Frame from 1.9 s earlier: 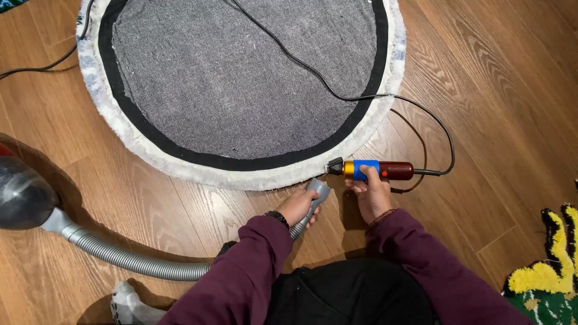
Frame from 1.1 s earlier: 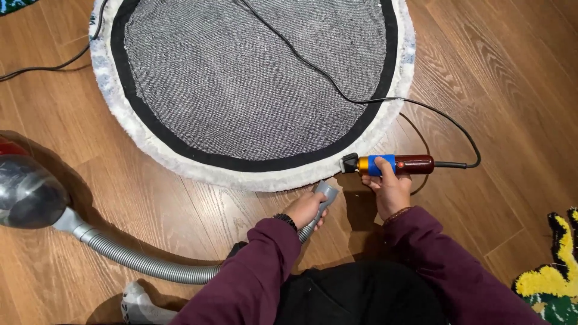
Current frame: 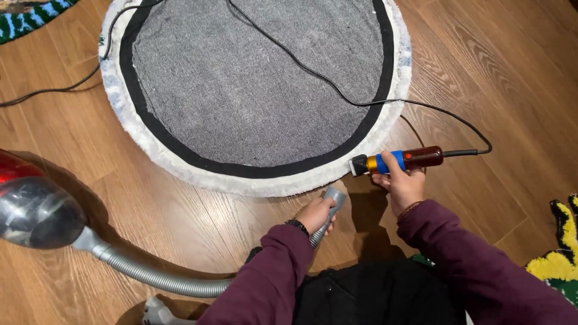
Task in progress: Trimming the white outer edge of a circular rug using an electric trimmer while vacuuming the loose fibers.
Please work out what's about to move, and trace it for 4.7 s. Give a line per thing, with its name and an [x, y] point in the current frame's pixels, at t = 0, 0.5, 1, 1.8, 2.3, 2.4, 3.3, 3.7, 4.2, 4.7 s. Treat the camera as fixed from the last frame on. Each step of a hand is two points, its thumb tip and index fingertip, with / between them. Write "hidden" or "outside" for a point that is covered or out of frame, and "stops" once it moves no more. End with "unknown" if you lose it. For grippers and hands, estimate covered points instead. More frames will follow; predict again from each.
red and blue electric trimmer: [396, 161] [391, 168] [386, 172] [367, 175] [399, 160] [402, 160] [398, 170] [397, 171] stops
grey vacuum hose nozzle: [333, 200] [333, 202] [331, 202] [321, 204] [327, 199] [328, 196] stops
left hand: [334, 204]/[332, 208] [334, 206]/[327, 207] [331, 206]/[326, 208] [321, 208]/[314, 209] [325, 204]/[320, 204] [327, 203]/[321, 203] [325, 188]/[311, 201] stops
right hand: [385, 152]/[394, 161] [379, 161]/[388, 167] [373, 166]/[383, 172] [353, 169]/[364, 174] [386, 152]/[399, 159] [386, 151]/[401, 160] [391, 160]/[399, 173] [389, 160]/[395, 173] stops

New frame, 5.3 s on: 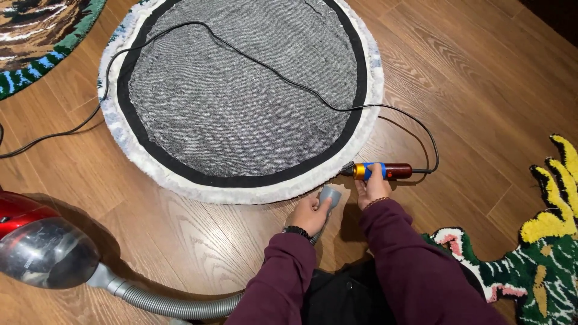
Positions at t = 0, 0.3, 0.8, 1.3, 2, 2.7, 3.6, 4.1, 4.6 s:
red and blue electric trimmer: [377, 171] [370, 174] [387, 168] [383, 167] [372, 171] [375, 173] [364, 178] [368, 177] [358, 180]
grey vacuum hose nozzle: [329, 199] [328, 198] [327, 199] [328, 198] [326, 197] [322, 202] [320, 206] [319, 204] [315, 205]
left hand: [327, 196]/[316, 210] [325, 195]/[314, 210] [325, 196]/[314, 212] [326, 196]/[316, 212] [324, 194]/[315, 210] [321, 199]/[311, 217] [315, 200]/[309, 215] [315, 201]/[311, 219] [310, 203]/[304, 219]
right hand: [369, 163]/[376, 175] [362, 167]/[370, 177] [377, 160]/[387, 170] [372, 159]/[384, 169] [359, 164]/[374, 173] [364, 166]/[376, 176] [351, 171]/[367, 180] [355, 170]/[372, 180] [344, 173]/[363, 182]

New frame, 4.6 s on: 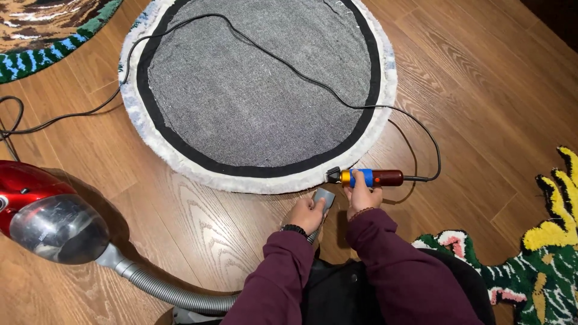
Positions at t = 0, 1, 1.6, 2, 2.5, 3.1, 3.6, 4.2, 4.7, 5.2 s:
red and blue electric trimmer: [366, 178] [362, 180] [352, 183] [372, 186] [377, 186] [375, 186] [371, 186] [364, 189] [368, 188] [360, 189]
right hand: [353, 170]/[371, 181] [351, 174]/[366, 183] [343, 175]/[356, 185] [367, 175]/[372, 186] [371, 173]/[381, 190] [371, 175]/[380, 190] [366, 174]/[375, 188] [358, 177]/[365, 189] [363, 176]/[368, 189] [354, 176]/[363, 190]

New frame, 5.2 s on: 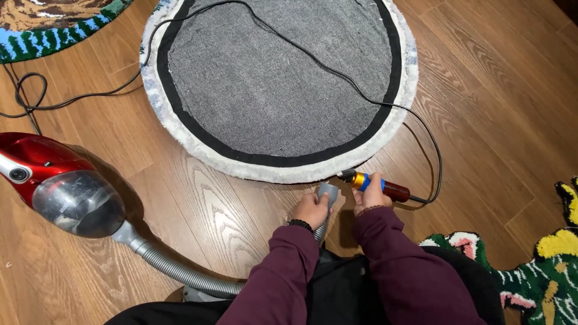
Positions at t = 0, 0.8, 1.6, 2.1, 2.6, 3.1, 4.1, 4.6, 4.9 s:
red and blue electric trimmer: [375, 186] [379, 186] [367, 184] [361, 185] [388, 175] [396, 159] [373, 165] [367, 166] [360, 167]
right hand: [370, 172]/[378, 188] [374, 173]/[383, 190] [360, 172]/[370, 189] [352, 174]/[363, 189] [382, 164]/[394, 180] [382, 151]/[400, 159] [359, 158]/[378, 162] [353, 161]/[372, 163] [346, 162]/[364, 164]

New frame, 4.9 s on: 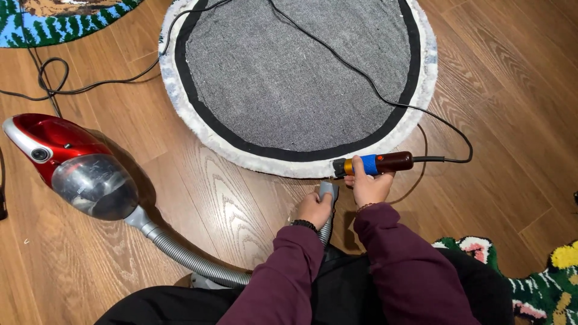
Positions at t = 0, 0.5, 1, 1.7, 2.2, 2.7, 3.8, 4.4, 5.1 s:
red and blue electric trimmer: [372, 164] [366, 167] [388, 177] [386, 183] [379, 182] [373, 182] [376, 178] [359, 181] [350, 179]
grey vacuum hose nozzle: [328, 192] [325, 193] [325, 196] [329, 195] [327, 194] [324, 194] [317, 193] [312, 194] [306, 193]
left hand: [324, 194]/[322, 207] [323, 197]/[320, 206] [322, 200]/[319, 210] [325, 197]/[321, 209] [323, 196]/[320, 208] [321, 197]/[320, 208] [315, 196]/[312, 206] [312, 195]/[308, 204] [311, 194]/[297, 194]
right hand: [358, 158]/[376, 162] [351, 159]/[371, 164] [373, 165]/[386, 176] [374, 172]/[384, 182] [367, 172]/[377, 179] [359, 173]/[368, 181] [364, 167]/[378, 177] [345, 170]/[357, 180] [334, 168]/[345, 177]

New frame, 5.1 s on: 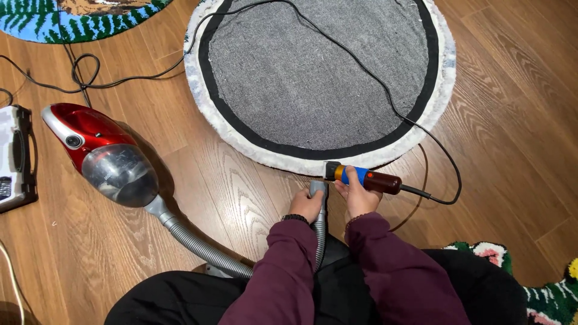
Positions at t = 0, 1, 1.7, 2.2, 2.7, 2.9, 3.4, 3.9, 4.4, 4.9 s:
red and blue electric trimmer: [363, 178] [393, 171] [385, 194] [381, 193] [373, 190] [369, 190] [363, 189] [352, 186] [394, 169] [383, 172]
left hand: [323, 191]/[310, 191] [330, 196]/[327, 202] [326, 193]/[324, 202] [329, 192]/[315, 192] [328, 191]/[314, 191] [328, 190]/[314, 190] [323, 189]/[310, 191] [322, 189]/[308, 191] [327, 191]/[327, 203] [328, 191]/[326, 203]
right hand: [347, 166]/[359, 176] [380, 159]/[390, 168] [378, 179]/[382, 195] [372, 179]/[377, 194] [363, 178]/[368, 190] [360, 177]/[365, 189] [353, 176]/[358, 187] [342, 175]/[349, 185] [380, 158]/[392, 166] [369, 161]/[382, 170]

